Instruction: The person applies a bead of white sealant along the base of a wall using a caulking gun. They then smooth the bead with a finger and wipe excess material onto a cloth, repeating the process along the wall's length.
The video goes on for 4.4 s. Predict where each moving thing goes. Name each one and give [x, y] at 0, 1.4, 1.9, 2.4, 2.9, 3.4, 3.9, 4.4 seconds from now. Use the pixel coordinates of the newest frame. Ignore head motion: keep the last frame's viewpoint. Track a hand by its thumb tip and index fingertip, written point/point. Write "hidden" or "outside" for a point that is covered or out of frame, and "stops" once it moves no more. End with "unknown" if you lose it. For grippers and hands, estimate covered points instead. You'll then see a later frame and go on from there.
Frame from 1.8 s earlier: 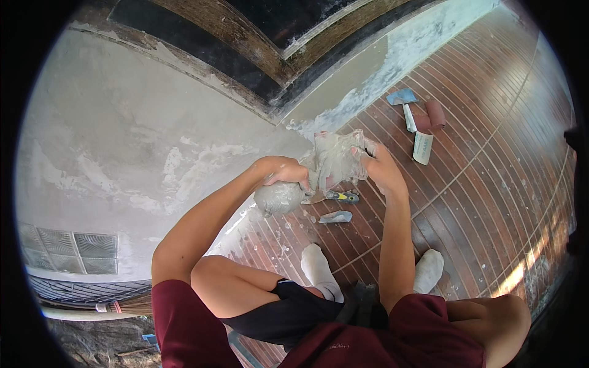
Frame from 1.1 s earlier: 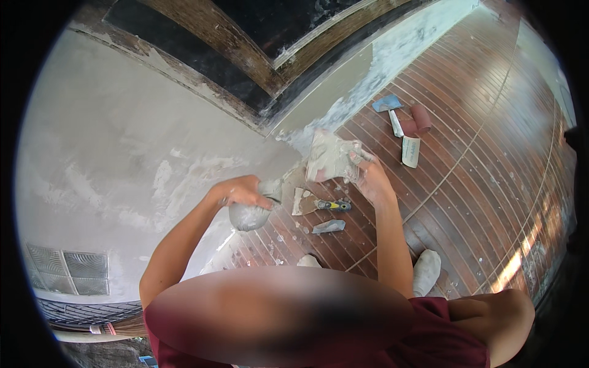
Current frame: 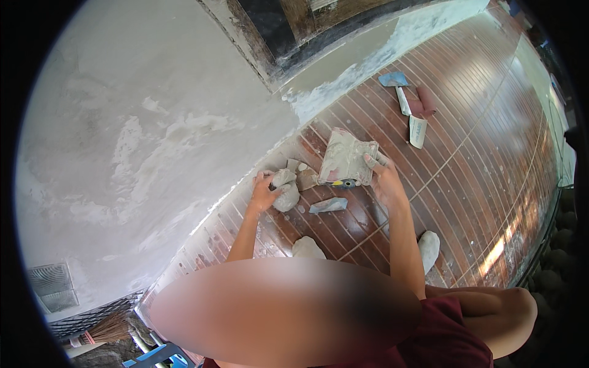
flat square scraper coated in gray putty: [347, 159] [328, 166] [321, 163] [323, 152] [325, 149] stops
left hand: [274, 189]/[276, 172] [284, 185]/[272, 163] [286, 186]/[275, 164] [288, 187]/[275, 166] [283, 170]/[280, 149] [287, 178]/[275, 149] [294, 182]/[270, 145] [290, 177]/[261, 146]
right hand: [366, 154]/[358, 150] [337, 172]/[338, 165] [330, 172]/[333, 164] [330, 161]/[331, 155] [342, 158]/[339, 148] [338, 160]/[338, 149] [335, 166]/[336, 154] [337, 164]/[337, 155]

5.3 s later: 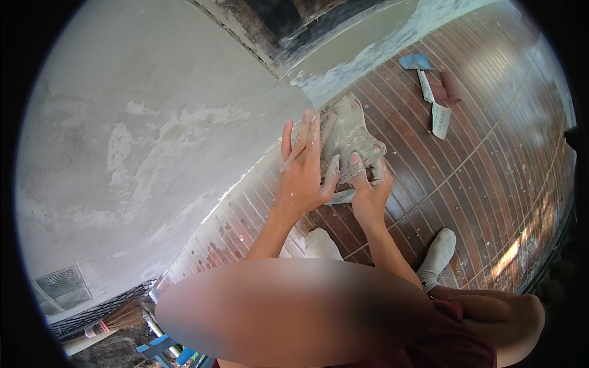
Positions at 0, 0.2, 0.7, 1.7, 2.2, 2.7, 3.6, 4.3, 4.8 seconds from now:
flat square scraper coated in gray putty: [347, 138] [352, 137] [353, 137] [351, 134] [353, 137] [351, 136] [350, 138] [350, 139] [362, 136]
left hand: [334, 164]/[313, 114] [334, 165]/[321, 121] [341, 166]/[331, 121] [319, 164]/[309, 123] [321, 168]/[313, 129] [338, 162]/[321, 117] [322, 135]/[311, 101] [317, 126]/[300, 91] [335, 146]/[332, 105]

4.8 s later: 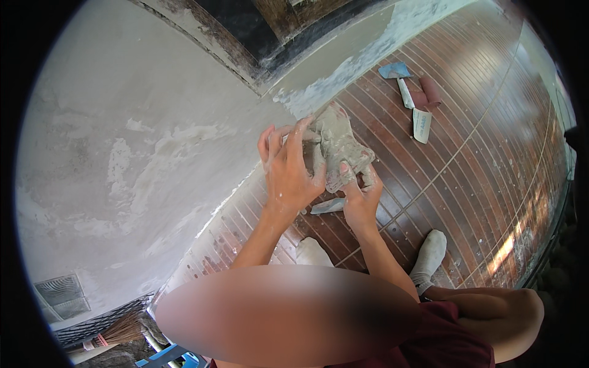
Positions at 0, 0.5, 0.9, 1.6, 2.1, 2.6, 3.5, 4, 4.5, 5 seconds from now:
flat square scraper coated in gray putty: [341, 145] [342, 145] [342, 145] [348, 139] [345, 143] [352, 141] [351, 141] [360, 138] [474, 57] [503, 105]
left hand: [315, 156]/[309, 117] [317, 163]/[318, 125] [326, 177]/[325, 136] [309, 158]/[304, 126] [318, 153]/[323, 111] [324, 153]/[330, 120] [330, 176]/[344, 134] [332, 183]/[351, 144] [453, 96]/[501, 71] unknown
right hand: [344, 164]/[345, 152] [348, 164]/[351, 150] [354, 160]/[354, 148] [360, 155]/[359, 141] [353, 159]/[352, 147] [359, 158]/[358, 144] [365, 154]/[364, 140] [374, 152]/[372, 138] [492, 80]/[478, 63] [511, 125]/[508, 110]

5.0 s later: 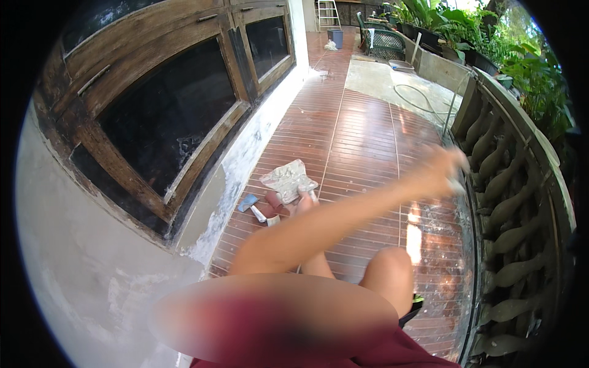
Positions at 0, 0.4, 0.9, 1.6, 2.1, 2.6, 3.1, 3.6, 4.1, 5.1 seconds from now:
flat square scraper coated in gray putty: [288, 180] [304, 179] [271, 209] [239, 224] [262, 224] [268, 218] [278, 216] [275, 217] [271, 218] [268, 222]
left hand: [457, 194]/[462, 176] [471, 265]/[491, 247] [260, 203]/[264, 183] [222, 271]/[221, 260] [215, 207]/[220, 192] [221, 215]/[229, 197] [228, 200]/[225, 193] [222, 213]/[217, 205] [226, 257]/[227, 230] [215, 265]/[216, 245]
right hand: [299, 186]/[296, 179] [317, 185]/[314, 178] [277, 210]/[271, 205] [246, 223]/[240, 217] [270, 224]/[267, 220] [273, 219]/[273, 218] [283, 217]/[282, 216] [281, 218]/[280, 216] [276, 220]/[275, 216] [274, 224]/[274, 220]

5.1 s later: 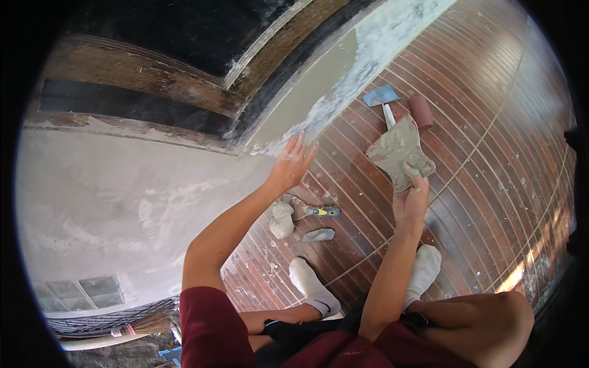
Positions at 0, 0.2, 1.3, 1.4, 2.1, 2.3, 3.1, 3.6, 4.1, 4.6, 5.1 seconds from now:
flat square scraper coated in gray putty: [401, 153] [409, 154] [403, 156] [403, 156] [402, 157] [409, 160] [393, 154] [378, 81] [362, 62] [347, 123] [278, 158]
left hand: [302, 168]/[313, 142] [309, 153]/[320, 129] [303, 175]/[317, 151] [295, 170]/[308, 148] [306, 157]/[319, 133] [297, 158]/[312, 136] [281, 200]/[290, 178] [252, 263]/[249, 231] [250, 245]/[245, 217] [259, 232]/[256, 202] [253, 228]/[249, 199]
right hand: [409, 165]/[411, 153] [416, 167]/[418, 156] [411, 166]/[412, 155] [410, 167]/[412, 155] [409, 168]/[410, 157] [415, 171]/[417, 159] [402, 163]/[402, 151] [376, 92]/[378, 79] [352, 76]/[365, 60] [337, 133]/[349, 117] [279, 181]/[275, 155]

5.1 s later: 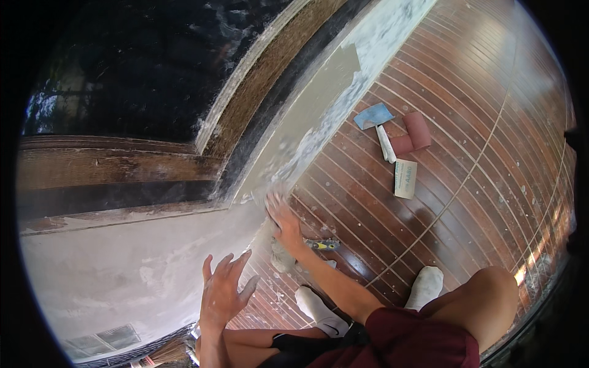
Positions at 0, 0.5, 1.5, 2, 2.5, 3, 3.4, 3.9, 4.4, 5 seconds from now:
flat square scraper coated in gray putty: [270, 199] [343, 64] [305, 133] [347, 51] [379, 69] [280, 224] [345, 82] [361, 119] [272, 184] [308, 129]
left hand: [255, 281]/[247, 254] [245, 283]/[236, 260] [246, 282]/[237, 259] unknown
right hand: [274, 221]/[266, 198] [332, 90]/[341, 61] [305, 160]/[302, 131] [341, 76]/[344, 44] [364, 86]/[378, 61] [281, 233]/[278, 205] [335, 103]/[347, 80] [349, 135]/[364, 113] [280, 207]/[264, 182] [301, 149]/[311, 123]

